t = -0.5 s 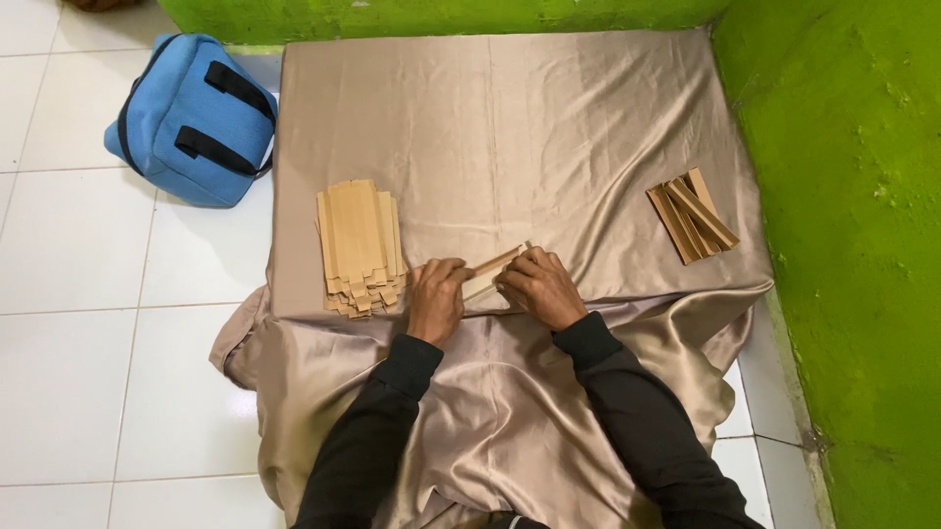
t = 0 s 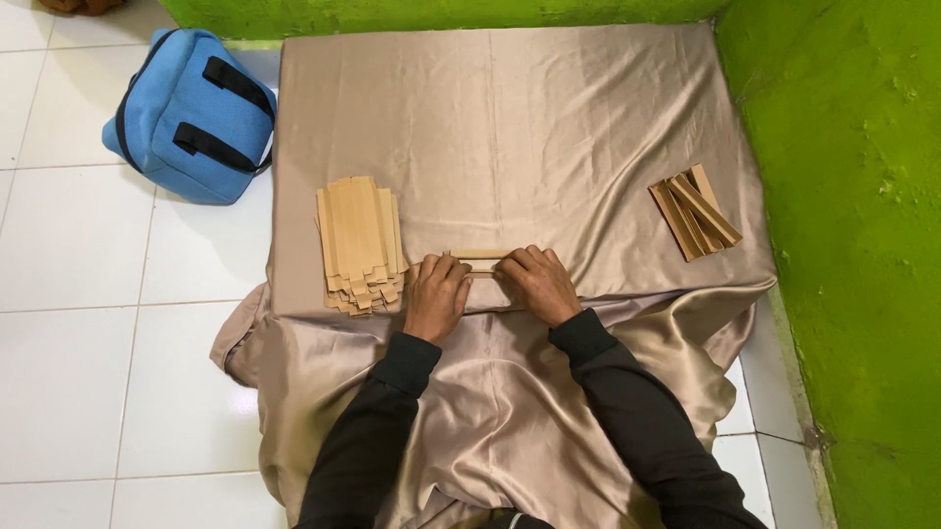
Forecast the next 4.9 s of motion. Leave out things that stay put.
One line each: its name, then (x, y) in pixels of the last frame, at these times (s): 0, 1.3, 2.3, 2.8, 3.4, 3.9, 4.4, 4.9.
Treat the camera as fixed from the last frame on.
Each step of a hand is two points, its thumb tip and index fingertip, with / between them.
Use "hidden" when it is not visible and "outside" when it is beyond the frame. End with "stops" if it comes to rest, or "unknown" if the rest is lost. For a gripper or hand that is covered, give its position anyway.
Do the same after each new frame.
left hand: (468, 281)/(469, 273) (463, 286)/(465, 276) (462, 279)/(458, 279) (457, 275)/(442, 250) (471, 286)/(466, 266) (473, 285)/(466, 272) (474, 285)/(482, 274) (480, 288)/(484, 283)
right hand: (500, 273)/(501, 271) (503, 280)/(500, 272) (503, 273)/(510, 271) (512, 267)/(542, 239) (503, 281)/(505, 273) (503, 285)/(504, 282) (520, 283)/(515, 271) (528, 282)/(528, 278)

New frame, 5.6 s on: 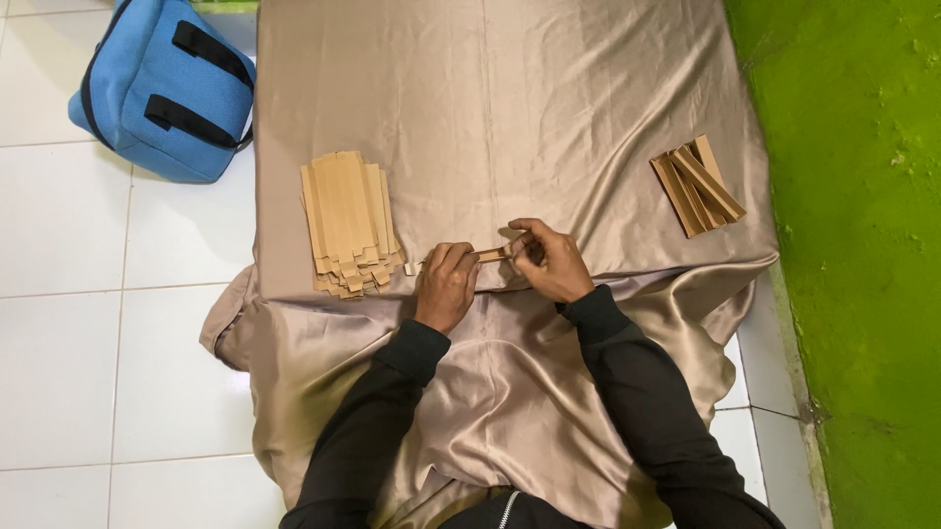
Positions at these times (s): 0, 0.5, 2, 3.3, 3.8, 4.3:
left hand: (476, 265)/(478, 260) (487, 268)/(489, 263) (448, 274)/(442, 261) (480, 268)/(477, 249) (488, 275)/(485, 255) (481, 269)/(479, 256)
right hand: (517, 256)/(509, 227) (519, 252)/(526, 235) (524, 256)/(520, 231) (515, 243)/(506, 220) (513, 254)/(515, 232) (503, 262)/(499, 245)

